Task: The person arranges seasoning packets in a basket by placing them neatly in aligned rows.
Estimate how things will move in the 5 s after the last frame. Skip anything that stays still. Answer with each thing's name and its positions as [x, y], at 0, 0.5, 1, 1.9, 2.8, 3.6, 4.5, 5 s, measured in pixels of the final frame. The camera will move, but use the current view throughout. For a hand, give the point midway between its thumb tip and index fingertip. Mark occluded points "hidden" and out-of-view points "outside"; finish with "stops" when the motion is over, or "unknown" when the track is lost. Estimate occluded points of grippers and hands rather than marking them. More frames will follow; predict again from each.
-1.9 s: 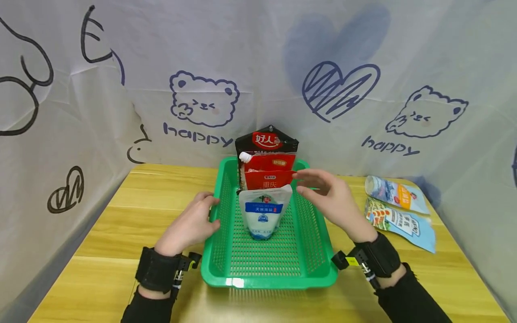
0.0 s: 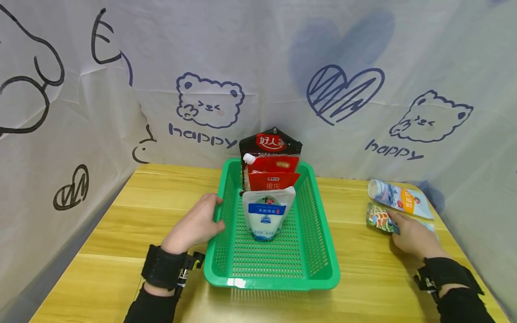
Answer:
light blue Heinz salad dressing pouch: [398, 223] [395, 219] [390, 218] [377, 196] [326, 189] [286, 202] [275, 212] [269, 215]
left hand: [222, 208] [223, 208] [223, 208] [223, 207] [223, 207] [223, 204] [249, 194] [251, 201]
right hand: [383, 219] [385, 218] [383, 216] [374, 197] [339, 188] [301, 195] [284, 204] [274, 212]

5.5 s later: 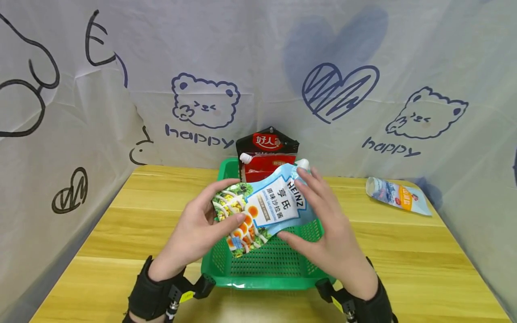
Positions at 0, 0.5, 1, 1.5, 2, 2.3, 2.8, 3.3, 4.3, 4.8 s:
light blue Heinz salad dressing pouch: [266, 207] [268, 204] [270, 205] [273, 208] [279, 224] [276, 229] [273, 219] [274, 226] [261, 220] [259, 228]
left hand: [242, 197] [240, 196] [242, 197] [246, 199] [257, 215] [258, 220] [253, 218] [253, 223] [218, 196] [220, 199]
right hand: [285, 203] [309, 183] [303, 188] [307, 189] [303, 198] [298, 200] [301, 194] [299, 205] [274, 204] [269, 210]

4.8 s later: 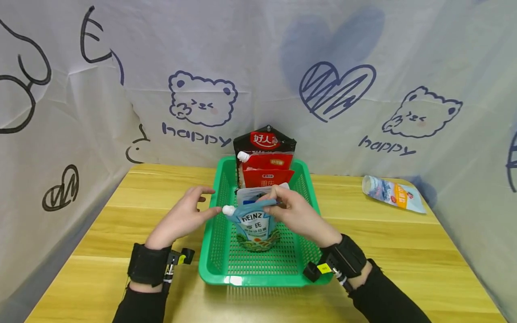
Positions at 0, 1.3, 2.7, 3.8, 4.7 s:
pale blue salt bag with orange band: [393, 194] [393, 194] [391, 192] [384, 196] [364, 198]
right hand: [267, 208] [290, 192] [365, 184] [361, 190] [361, 185]

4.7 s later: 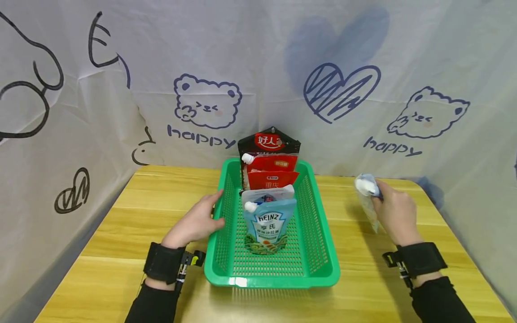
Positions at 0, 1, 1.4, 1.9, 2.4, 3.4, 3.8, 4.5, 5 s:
pale blue salt bag with orange band: [369, 199] [355, 191] [351, 193] [333, 205] [319, 219] [308, 227] [302, 223] [290, 216] [300, 216]
left hand: [223, 202] [223, 202] [223, 201] [221, 195] [245, 196] [291, 210] [282, 206] [271, 208] [274, 197]
right hand: [366, 186] [365, 180] [361, 181] [345, 192] [325, 207] [309, 215] [305, 216] [301, 211] [309, 205]

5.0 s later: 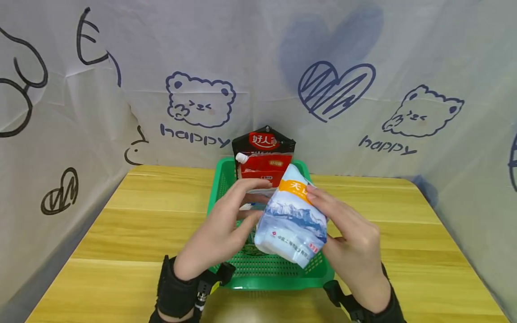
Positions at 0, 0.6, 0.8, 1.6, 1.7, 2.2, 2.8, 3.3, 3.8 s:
pale blue salt bag with orange band: [292, 217] [287, 225] [285, 224] [281, 215] [283, 217] [285, 228] [285, 225] [277, 242] [261, 256]
left hand: [267, 198] [276, 206] [274, 206] [265, 202] [268, 205] [271, 213] [238, 197] [213, 201] [216, 205]
right hand: [301, 207] [292, 210] [292, 210] [321, 191] [317, 192] [306, 207] [306, 212] [286, 224] [266, 235]

